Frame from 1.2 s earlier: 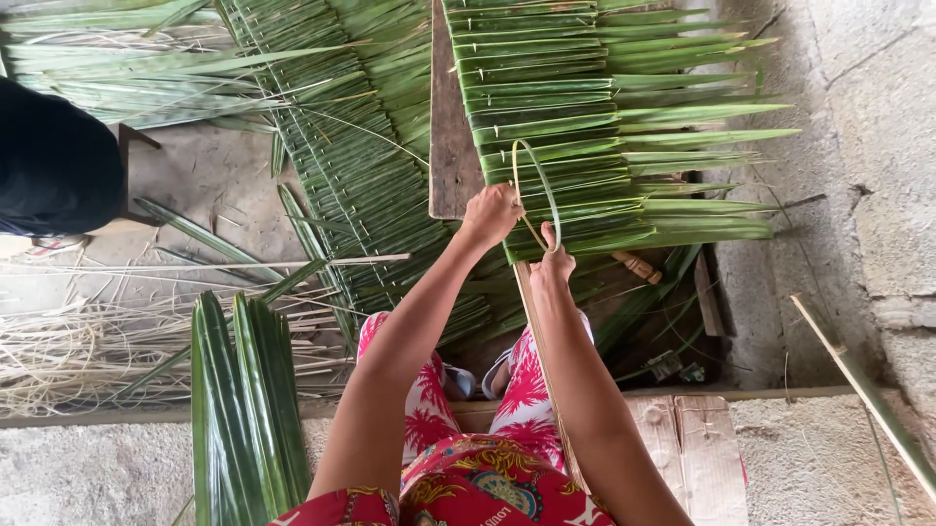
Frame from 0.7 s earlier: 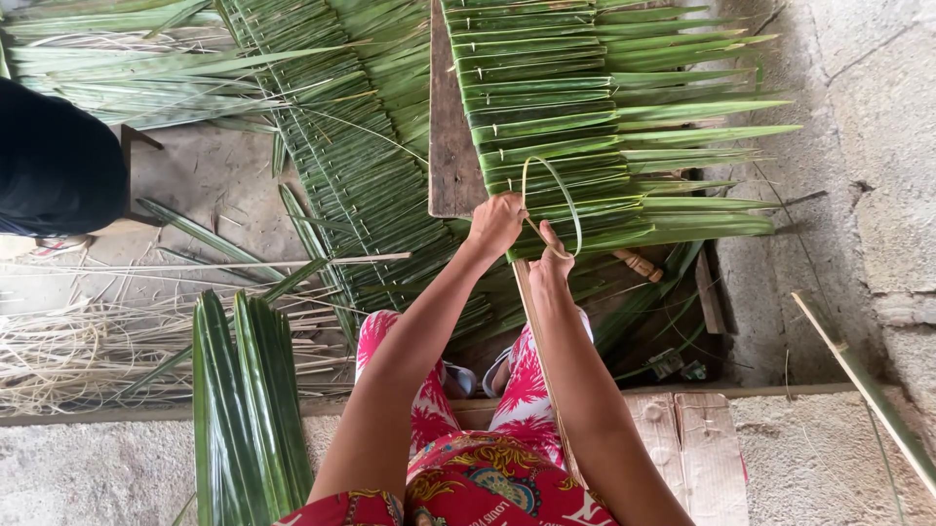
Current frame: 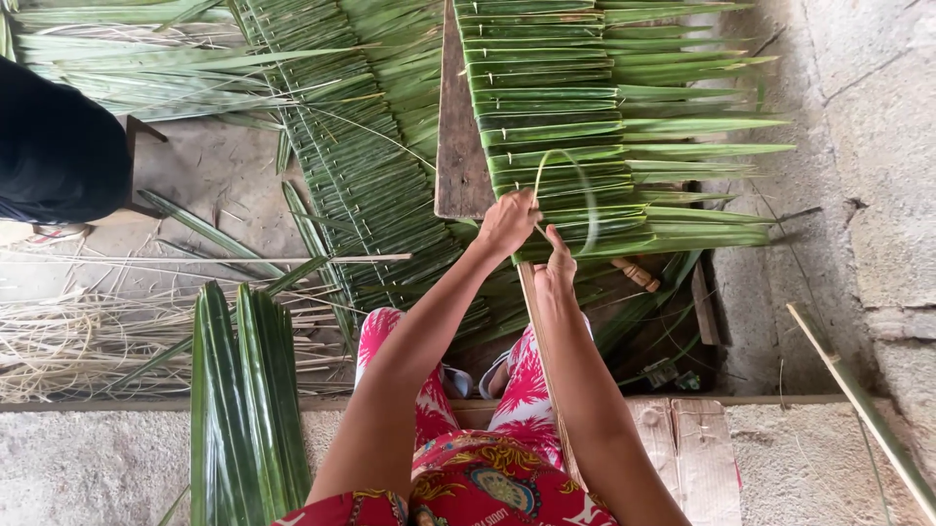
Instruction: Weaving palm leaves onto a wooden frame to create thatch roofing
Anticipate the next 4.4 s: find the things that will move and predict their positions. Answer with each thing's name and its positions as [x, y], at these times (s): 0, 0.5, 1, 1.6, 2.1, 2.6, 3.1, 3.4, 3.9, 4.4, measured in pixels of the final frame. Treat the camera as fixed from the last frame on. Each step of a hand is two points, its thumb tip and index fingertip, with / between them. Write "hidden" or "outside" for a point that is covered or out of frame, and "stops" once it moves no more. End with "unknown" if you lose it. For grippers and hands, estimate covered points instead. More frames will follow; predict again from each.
thin pale binding strip: [581, 169] [619, 172] [578, 209] [578, 215] [574, 224] [583, 217] [575, 228] [568, 229] [558, 236] [547, 257]
left hand: [535, 209]/[530, 212] [514, 222]/[519, 221] [484, 243]/[497, 235] [513, 252]/[521, 250] [520, 256]/[525, 255] [528, 252]/[529, 259] [518, 253]/[520, 247] [535, 241]/[530, 242] [503, 194]/[514, 199] [618, 406]/[626, 395]
right hand: [547, 222]/[552, 241] [555, 204]/[556, 217] [552, 208]/[551, 223] [549, 214]/[552, 229] [546, 219]/[551, 234] [547, 223]/[549, 236] [549, 222]/[555, 239] [557, 229]/[557, 242] [551, 234]/[557, 246] [561, 231]/[559, 240]

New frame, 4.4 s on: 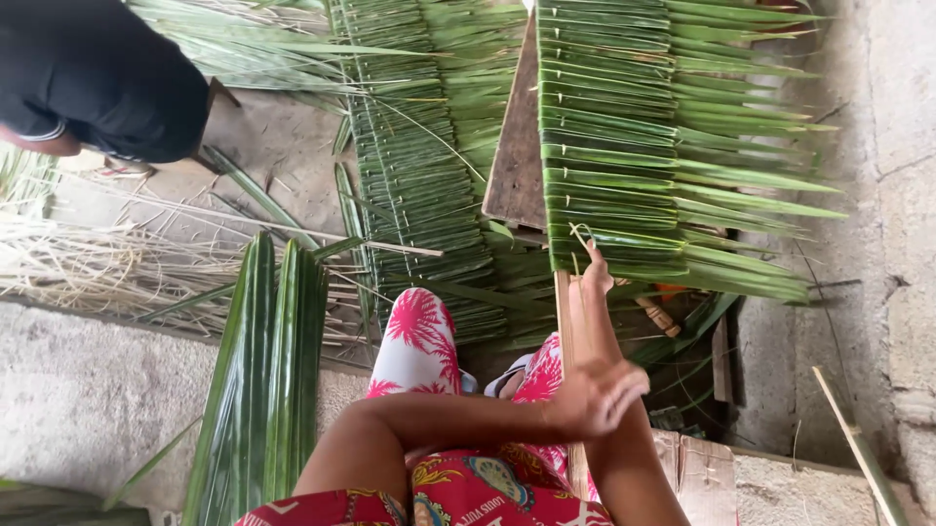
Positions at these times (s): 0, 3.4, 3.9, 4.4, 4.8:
palm leaf thatch panel on a bamboo slat: [632, 146] [642, 162] stops
thin pale binding strip: [588, 245] [598, 321] [672, 220] [643, 200] [660, 203]
left hand: [636, 395]/[645, 385] outside [592, 194]/[596, 190] [591, 206]/[593, 207] [610, 186]/[613, 177]
right hand: [596, 239]/[592, 250] [612, 303]/[604, 290] [626, 301]/[618, 287] stops

